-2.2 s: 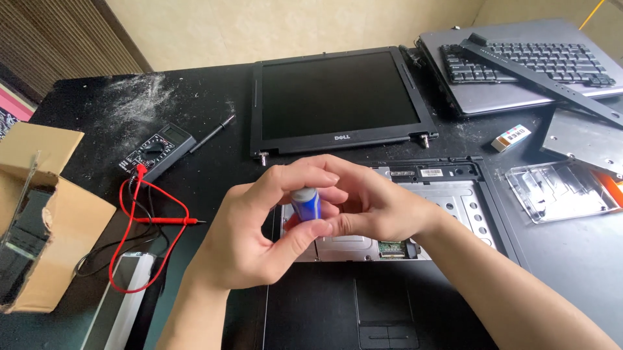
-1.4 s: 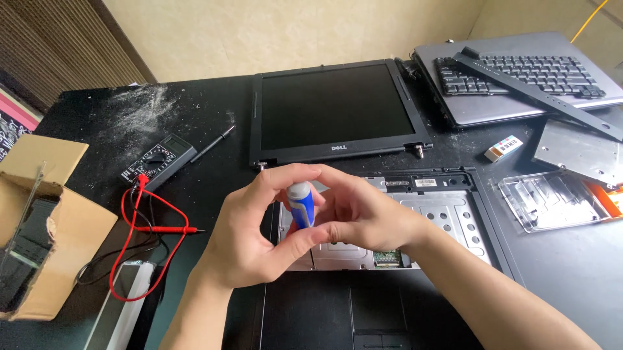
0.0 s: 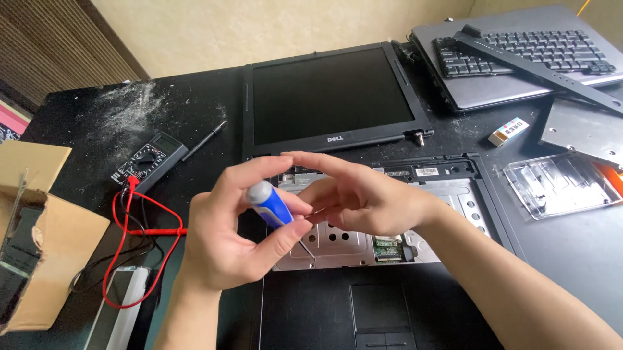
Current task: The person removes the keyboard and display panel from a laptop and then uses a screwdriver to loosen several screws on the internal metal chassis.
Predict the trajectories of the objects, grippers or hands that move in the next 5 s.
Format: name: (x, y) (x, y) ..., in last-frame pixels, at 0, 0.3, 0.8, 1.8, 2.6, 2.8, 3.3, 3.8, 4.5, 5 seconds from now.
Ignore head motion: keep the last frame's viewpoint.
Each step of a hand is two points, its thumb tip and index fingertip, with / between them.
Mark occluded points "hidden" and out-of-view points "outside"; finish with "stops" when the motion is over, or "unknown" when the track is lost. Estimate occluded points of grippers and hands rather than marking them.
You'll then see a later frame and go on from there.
blue and gray screwdriver: (280, 219) (252, 206) (203, 199) (235, 204) (247, 210) (242, 212) (175, 229) (181, 227) (285, 313) (301, 301)
black laptop base with exposed metal chassis: (382, 266) (382, 266) (382, 266) (382, 266) (374, 277) (377, 280) (387, 314) (386, 331) (371, 319) (371, 315)
left hand: (306, 221)/(284, 164) (271, 193)/(225, 146) (205, 169)/(150, 143) (248, 185)/(200, 147) (261, 191)/(225, 154) (255, 192)/(216, 153) (127, 170)/(124, 143) (99, 187)/(114, 156) (259, 328)/(252, 280) (289, 308)/(280, 266)
right hand: (335, 219)/(285, 158) (331, 258)/(279, 210) (476, 191)/(441, 160) (328, 203)/(326, 178) (315, 175)/(351, 170) (313, 173)/(355, 179) (307, 165)/(367, 167) (317, 158)/(350, 167) stops

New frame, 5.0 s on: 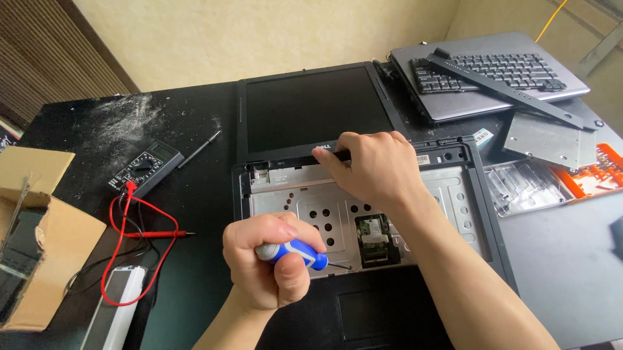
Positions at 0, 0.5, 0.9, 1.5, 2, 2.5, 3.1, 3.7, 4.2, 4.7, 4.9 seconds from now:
blue and gray screwdriver: (310, 258) (309, 250) (306, 247) (356, 233) (348, 223) (331, 214) (337, 226) (338, 218) (326, 212) stops
black laptop base with exposed metal chassis: (369, 270) (371, 271) (372, 271) (373, 263) (356, 269) stops
left hand: (300, 260)/(289, 232) (295, 241)/(276, 221) (292, 236)/(277, 217) (380, 233)/(371, 216) (361, 225)/(361, 201) (350, 208)/(338, 181) (342, 202)/(369, 193) (353, 192)/(353, 173) (357, 206)/(322, 176) (355, 218)/(344, 172) (360, 222)/(343, 172)
right hand: (317, 151)/(348, 162) (318, 151)/(346, 161) (317, 151)/(345, 158) (320, 164)/(347, 177) (348, 175)/(344, 180) (335, 240)/(316, 202) (336, 246)/(345, 222) (323, 248)/(298, 199) (335, 222)/(298, 161) (348, 229)/(305, 141) (337, 240)/(293, 156)

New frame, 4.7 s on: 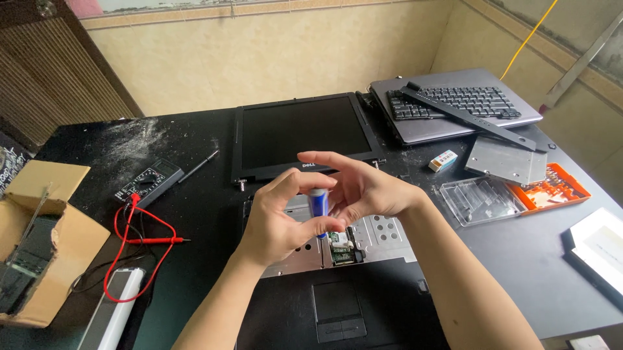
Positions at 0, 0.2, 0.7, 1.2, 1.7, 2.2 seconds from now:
right hand: (337, 233)/(300, 158) (327, 244)/(290, 171) (330, 245)/(291, 165) (330, 241)/(290, 172) (329, 234)/(294, 184) (326, 236)/(292, 186)

